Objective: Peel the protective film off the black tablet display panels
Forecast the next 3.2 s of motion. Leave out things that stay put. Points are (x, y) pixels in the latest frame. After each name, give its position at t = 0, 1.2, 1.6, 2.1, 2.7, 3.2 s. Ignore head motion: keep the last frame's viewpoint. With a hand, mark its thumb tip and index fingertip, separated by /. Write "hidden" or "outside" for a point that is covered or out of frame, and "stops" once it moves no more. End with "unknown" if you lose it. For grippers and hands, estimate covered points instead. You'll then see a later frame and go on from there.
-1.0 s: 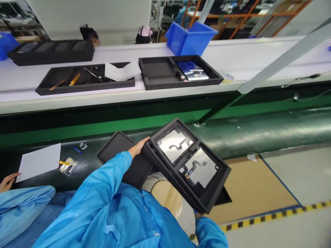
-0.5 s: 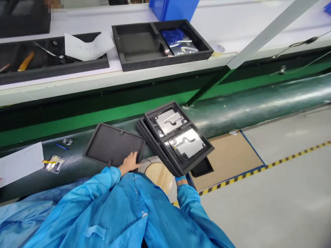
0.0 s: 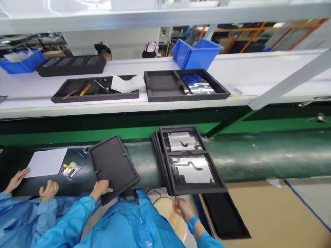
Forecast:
empty shallow black foam tray: (114, 167) (102, 169) (91, 171) stops
white handwritten paper note: (127, 84) (128, 81) (106, 129) (108, 151) (106, 167) (110, 175)
left hand: (113, 188)/(109, 187) (100, 185)/(104, 187) (82, 149)/(97, 143) (95, 157)/(97, 148) (89, 161)/(91, 163) (97, 165)/(99, 158)
right hand: (161, 201)/(164, 209) (137, 78)/(138, 77) (121, 134)/(121, 126) (117, 155)/(118, 144) (116, 155)/(119, 151) (106, 171)/(108, 172)

